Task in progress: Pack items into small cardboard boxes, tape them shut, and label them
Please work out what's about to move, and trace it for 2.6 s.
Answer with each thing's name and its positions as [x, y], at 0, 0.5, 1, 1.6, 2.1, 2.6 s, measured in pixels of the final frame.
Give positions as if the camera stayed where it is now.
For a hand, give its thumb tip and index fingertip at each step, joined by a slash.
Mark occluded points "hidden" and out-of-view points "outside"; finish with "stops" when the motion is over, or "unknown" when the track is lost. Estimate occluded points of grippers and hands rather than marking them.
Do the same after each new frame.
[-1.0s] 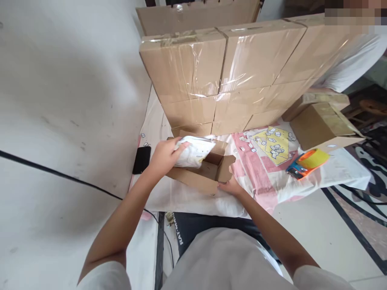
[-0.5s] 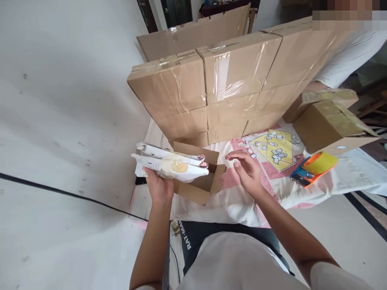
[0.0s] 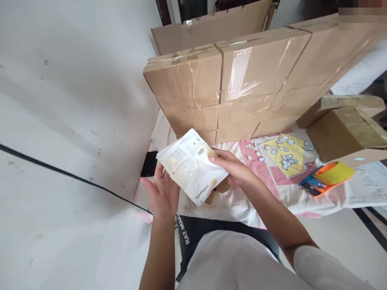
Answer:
small cardboard box: [215, 187] [215, 187] [193, 172] [195, 181] [209, 170] [213, 167]
bunch of white pouches: [192, 165] [196, 164] [198, 165] [196, 177] [208, 172] hidden
left hand: [144, 175]/[170, 156] [179, 172]/[180, 166] [183, 160]/[190, 161] [185, 180]/[186, 176] [192, 206]/[181, 173] [191, 175]/[182, 165]
right hand: [208, 158]/[203, 158] [215, 164]/[214, 148] [218, 177]/[221, 156] [224, 173]/[227, 159] [232, 171]/[227, 172] [239, 160]/[239, 147]

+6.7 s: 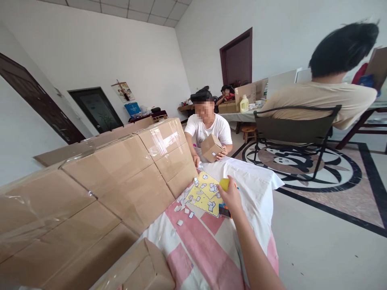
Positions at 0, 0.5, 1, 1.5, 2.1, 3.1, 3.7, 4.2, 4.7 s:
orange and blue tape dispenser with yellow roll: [226, 196] [224, 195] [199, 222] [194, 224] [189, 226] hidden [210, 206] stops
right hand: [220, 184]/[228, 176] [218, 186]/[223, 171] [190, 220]/[191, 184] [194, 210]/[189, 187] [187, 207]/[181, 214] unknown

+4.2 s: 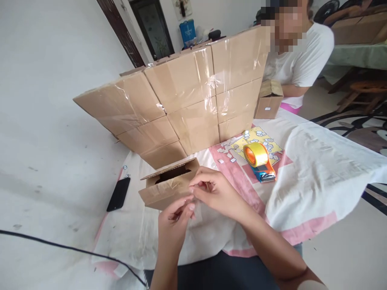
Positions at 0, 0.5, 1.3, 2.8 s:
orange and blue tape dispenser with yellow roll: [259, 161] [259, 161] [259, 161] [253, 156]
strip of clear tape: [192, 198] [187, 193] [168, 180] [172, 177]
left hand: [192, 203]/[191, 197] [176, 204]/[173, 203] [162, 196]/[161, 182] [185, 194]/[185, 180]
right hand: [190, 188]/[188, 188] [200, 178]/[199, 184] [171, 172]/[174, 166] [235, 156]/[244, 147]

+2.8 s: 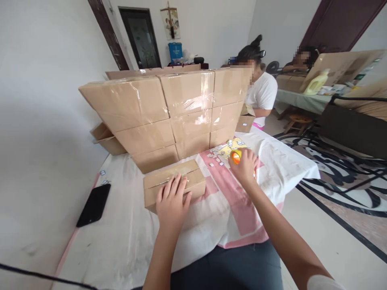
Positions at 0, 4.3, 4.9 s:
orange and blue tape dispenser with yellow roll: [239, 159] [268, 146] [268, 146]
left hand: [188, 190]/[187, 178] [188, 185]/[186, 168] [189, 184]/[187, 167]
right hand: [227, 157]/[234, 150] [247, 152]/[249, 149] [245, 152]/[245, 153]

